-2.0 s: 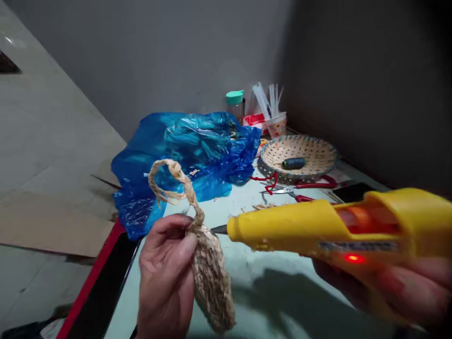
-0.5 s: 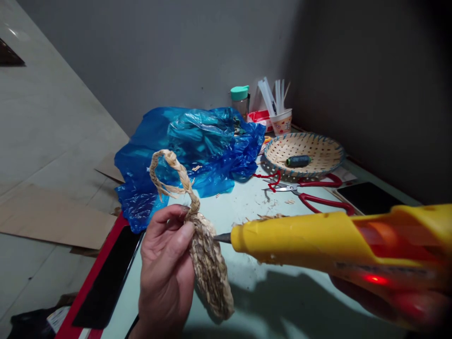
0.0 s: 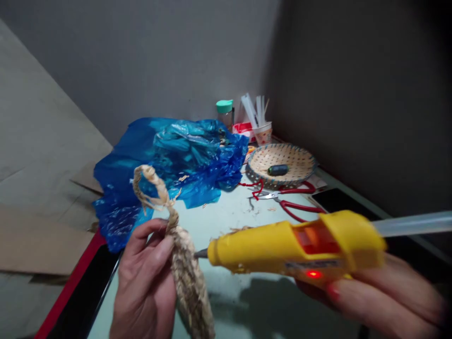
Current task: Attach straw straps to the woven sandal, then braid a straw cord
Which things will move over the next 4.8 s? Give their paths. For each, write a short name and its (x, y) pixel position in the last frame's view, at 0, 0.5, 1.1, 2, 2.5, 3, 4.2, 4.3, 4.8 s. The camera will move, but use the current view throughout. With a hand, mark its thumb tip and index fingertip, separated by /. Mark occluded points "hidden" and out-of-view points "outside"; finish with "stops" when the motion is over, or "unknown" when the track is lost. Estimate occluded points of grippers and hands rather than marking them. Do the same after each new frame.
woven straw sandal sole: (191, 285) (170, 260) (179, 278) (173, 281) (201, 314) (215, 319) (222, 300) (221, 300) (217, 301)
yellow hot glue gun: hidden (273, 243) (277, 270) (274, 254) (274, 231) (272, 239) (281, 233) stops
left hand: (174, 235)/(161, 223) (148, 222)/(141, 217) (145, 224)/(142, 216) (160, 246)/(146, 236) (183, 250)/(175, 234) (213, 263)/(211, 256) (217, 248)/(214, 233) stops

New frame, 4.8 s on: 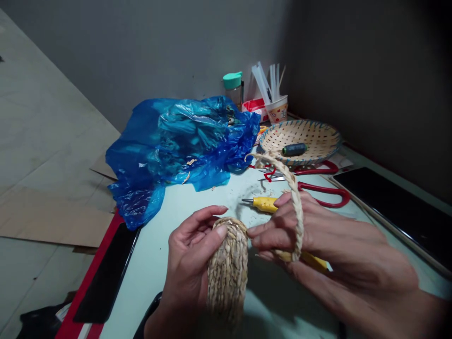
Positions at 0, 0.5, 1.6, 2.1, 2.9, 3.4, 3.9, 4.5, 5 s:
woven straw sandal sole: (228, 273) (224, 274) (265, 278) (262, 279) (256, 279) (247, 265) (277, 251) (286, 255) (287, 261)
left hand: (227, 224)/(223, 210) (218, 216)/(212, 201) (237, 224)/(230, 207) (231, 220)/(226, 211) (227, 218)/(212, 194) (214, 213)/(201, 195) (217, 220)/(208, 190) (260, 264)/(263, 223) (264, 271)/(268, 222)
right hand: (275, 248)/(255, 251) (252, 241)/(237, 229) (247, 235)/(237, 207) (253, 202)/(245, 213) (264, 228)/(259, 243) (249, 247)/(245, 234) (283, 235)/(261, 221) (286, 241)/(262, 218) (278, 235)/(268, 219)

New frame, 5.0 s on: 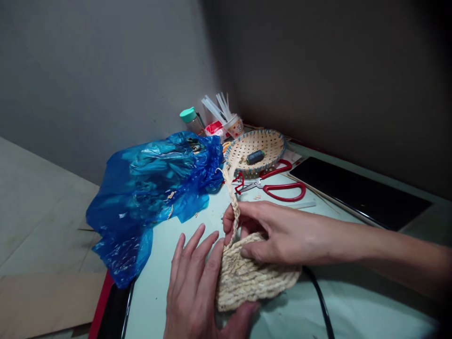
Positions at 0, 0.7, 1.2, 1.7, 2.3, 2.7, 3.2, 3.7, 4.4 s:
woven straw sandal sole: (256, 273) (256, 276) (229, 261) (210, 252) (228, 272) (234, 278) (228, 267) (216, 264) (203, 269)
left hand: (247, 289)/(232, 241) (250, 295)/(234, 257) (225, 276)/(209, 246) (217, 273)/(185, 243) (209, 266)/(214, 269) (217, 270)/(215, 272) (209, 258)/(215, 250) (205, 251)/(212, 238) (175, 263)/(194, 255)
right hand: (243, 251)/(232, 238) (227, 230)/(233, 242) (231, 203)/(228, 224) (210, 268)/(200, 266) (228, 268)/(238, 267) (235, 274)/(240, 277) (228, 265)/(232, 268) (214, 281)/(211, 279) (274, 188)/(273, 188)

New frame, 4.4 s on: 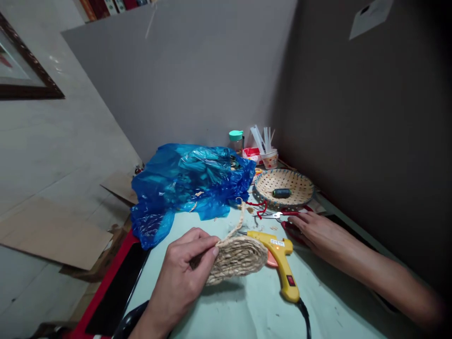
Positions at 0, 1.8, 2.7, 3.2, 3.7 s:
woven straw sandal sole: (234, 259) (231, 265) (235, 277) (241, 286) (253, 304)
red-handled scissors: (293, 218) (290, 271) (305, 278) (294, 283) (264, 275)
left hand: (217, 246)/(229, 247) (211, 249)/(221, 250) (216, 255)/(206, 246) (221, 262)/(211, 249) (231, 269)/(210, 250)
right hand: (292, 226)/(289, 226) (291, 281)/(268, 255) (307, 291)/(290, 276) (284, 288)/(263, 268) (269, 281)/(239, 264)

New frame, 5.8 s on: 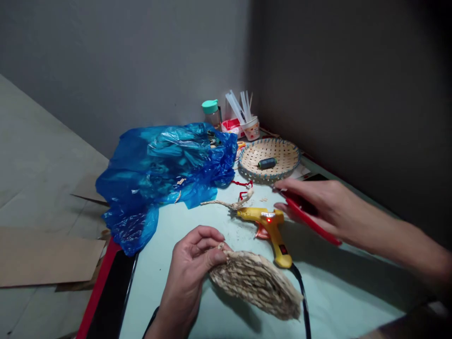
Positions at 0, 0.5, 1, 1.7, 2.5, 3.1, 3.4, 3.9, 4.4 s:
woven straw sandal sole: (254, 282) (226, 258) (239, 262) (239, 278) (254, 254) (252, 237) (241, 242) (234, 272) (254, 288)
red-handled scissors: (304, 213) (285, 193) (297, 194) stops
left hand: (230, 246)/(222, 239) (209, 242)/(205, 240) (214, 246)/(218, 250) (225, 252)/(216, 241) (177, 226)/(174, 218) (207, 230)/(210, 229) (224, 242)/(220, 220) (221, 248)/(211, 232) (234, 255)/(221, 248)
right hand: (284, 207)/(275, 202) (293, 207)/(286, 205) (252, 254)/(235, 235) (259, 278)/(222, 267) (263, 230)/(248, 232) (285, 229)/(264, 219) (282, 259)/(261, 234) (250, 267)/(236, 239) (245, 249)/(239, 246)

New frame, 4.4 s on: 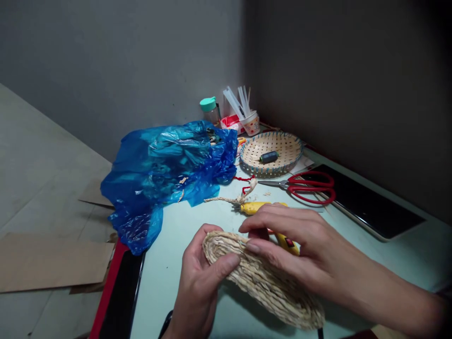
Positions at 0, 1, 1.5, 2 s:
woven straw sandal sole: (260, 280) (252, 268) (230, 255) (229, 265)
yellow hot glue gun: (268, 215) (268, 215) (270, 215) (278, 199)
left hand: (237, 248)/(225, 242) (218, 239)/(216, 229) (194, 232)/(194, 222) (190, 237)/(187, 232)
right hand: (248, 241)/(242, 239) (279, 203)/(271, 206) (276, 230)/(286, 232) (287, 215)/(285, 206)

